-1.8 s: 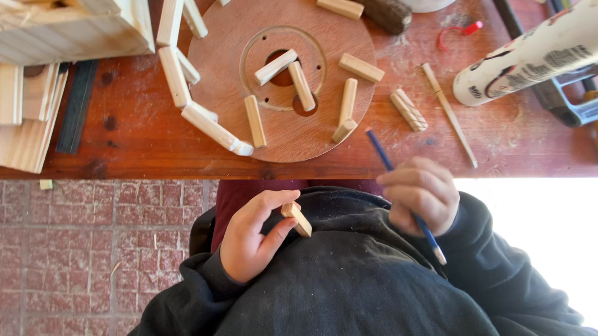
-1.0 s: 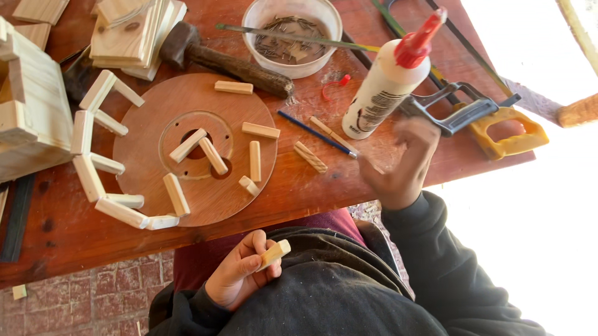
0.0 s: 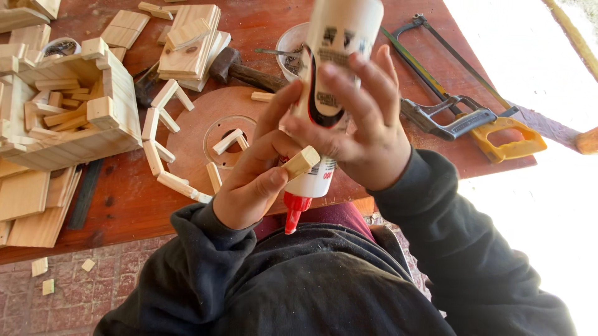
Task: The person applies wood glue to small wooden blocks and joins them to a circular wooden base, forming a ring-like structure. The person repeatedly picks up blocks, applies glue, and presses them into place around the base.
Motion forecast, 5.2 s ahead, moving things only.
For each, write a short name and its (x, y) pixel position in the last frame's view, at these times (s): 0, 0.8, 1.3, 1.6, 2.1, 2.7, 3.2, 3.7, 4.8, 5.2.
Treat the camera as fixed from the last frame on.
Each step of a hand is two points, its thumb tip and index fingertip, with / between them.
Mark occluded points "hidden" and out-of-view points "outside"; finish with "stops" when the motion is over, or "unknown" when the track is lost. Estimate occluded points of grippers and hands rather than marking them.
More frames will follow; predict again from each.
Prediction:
white glue bottle with red nozzle: (329, 93) (386, 107) (352, 134) (364, 145) (355, 144) (340, 146) (355, 145) (355, 149) (343, 148) (343, 149)
small wooden block: (299, 164) (286, 261) (290, 242) (294, 247) (290, 245) (292, 246) (295, 240) stops
left hand: (283, 169)/(307, 169) (288, 266)/(289, 262) (292, 250)/(292, 241) (295, 254)/(295, 246) (292, 255)/(292, 245) (294, 255)/(295, 245) (297, 250)/(298, 240) stops
right hand: (297, 120)/(290, 119) (389, 118)/(352, 106) (365, 159)/(314, 139) (381, 175)/(338, 120) (372, 177)/(333, 117) (344, 181)/(307, 160) (364, 173)/(334, 130) (366, 177)/(327, 136) (351, 176)/(315, 137) (348, 178)/(316, 140)

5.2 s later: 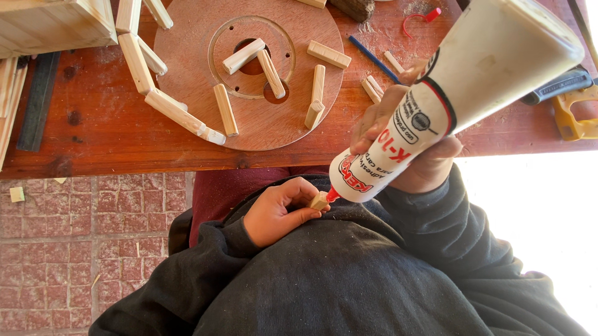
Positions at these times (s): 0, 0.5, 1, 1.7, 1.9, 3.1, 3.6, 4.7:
white glue bottle with red nozzle: (437, 101) (427, 102) (429, 98) (426, 95) (421, 94) (422, 91) (424, 94) (446, 80)
small wooden block: (320, 202) (319, 202) (319, 200) (320, 201) (320, 202) (320, 200) (320, 201) (306, 189)
left hand: (321, 213)/(320, 203) (321, 213)/(318, 204) (320, 212)/(317, 203) (322, 212)/(319, 204) (322, 213)/(320, 204) (322, 211)/(319, 202) (321, 211)/(320, 200) (314, 202)/(312, 186)
right hand: (457, 152)/(407, 81) (423, 141)/(395, 79) (452, 143)/(399, 76) (442, 138)/(396, 79) (433, 136)/(391, 75) (438, 131)/(392, 74) (440, 132)/(395, 71) (483, 89)/(402, 70)

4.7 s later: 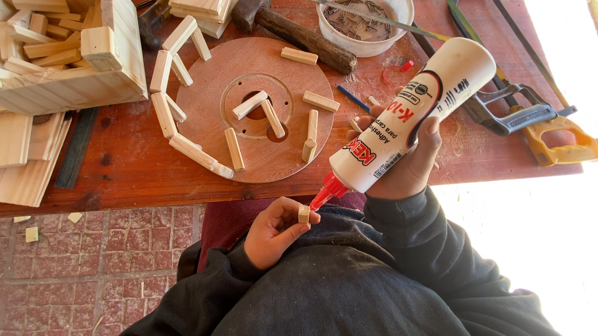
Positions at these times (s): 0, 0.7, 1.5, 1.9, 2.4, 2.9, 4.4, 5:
white glue bottle with red nozzle: (411, 117) (396, 117) (416, 128) (412, 130) (410, 131) (411, 134) (455, 54) (481, 53)
small wooden block: (304, 216) (300, 211) (301, 214) (301, 213) (301, 215) (300, 213) (291, 217) (321, 216)
left hand: (311, 227)/(309, 212) (306, 220)/(304, 207) (307, 223)/(304, 212) (305, 221)/(301, 211) (306, 221)/(301, 211) (306, 221)/(300, 211) (297, 227)/(293, 216) (325, 229)/(324, 218)
right hand: (439, 123)/(376, 111) (401, 126)/(371, 96) (422, 160)/(407, 96) (410, 166)/(405, 102) (410, 164)/(405, 104) (411, 168)/(399, 106) (440, 111)/(482, 10) (433, 87)/(438, 65)

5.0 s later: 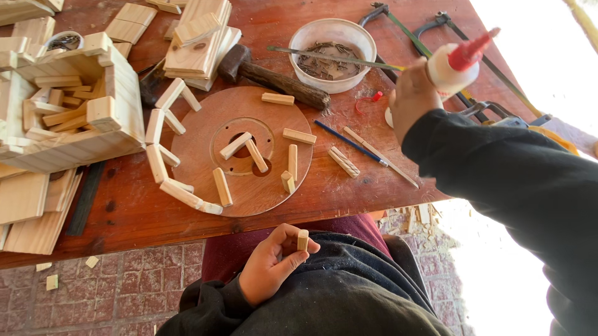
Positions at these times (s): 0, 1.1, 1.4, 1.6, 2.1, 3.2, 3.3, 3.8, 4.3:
white glue bottle with red nozzle: (441, 77) (424, 57) (421, 71) stops
small wooden block: (303, 242) (291, 244) (280, 242) (281, 243) (277, 245) (248, 192) (243, 195) (249, 202) (251, 205)
left hand: (306, 254)/(306, 243) (294, 248)/(295, 243) (280, 243)/(284, 240) (284, 246)/(282, 241) (287, 255)/(282, 245) (271, 266)/(273, 279) (270, 264)/(272, 276) (265, 261)/(270, 267) (266, 260)/(270, 264)
right hand: (400, 111)/(403, 91) (388, 99)/(384, 86) (363, 132)/(355, 131) (309, 236)/(297, 228) (277, 248)/(276, 248) (254, 197)/(242, 167) (248, 196)/(236, 175) (254, 204)/(243, 193) (256, 206)/(246, 197)

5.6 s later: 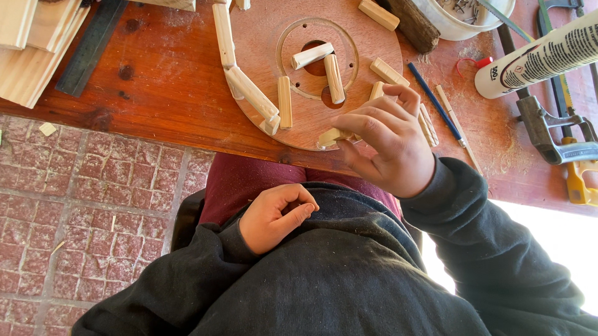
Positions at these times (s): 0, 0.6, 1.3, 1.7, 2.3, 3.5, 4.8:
left hand: (312, 205)/(315, 209) (313, 204)/(315, 209) (313, 204)/(315, 209) (313, 204)/(315, 208) (309, 189)/(306, 149) (307, 187)/(305, 142) (307, 188)/(305, 142)
right hand: (338, 141)/(334, 125) (333, 142)/(325, 130) (333, 142)/(324, 131) (333, 144)/(324, 134) (334, 140)/(326, 133) (334, 140)/(329, 136) (335, 136)/(328, 131)

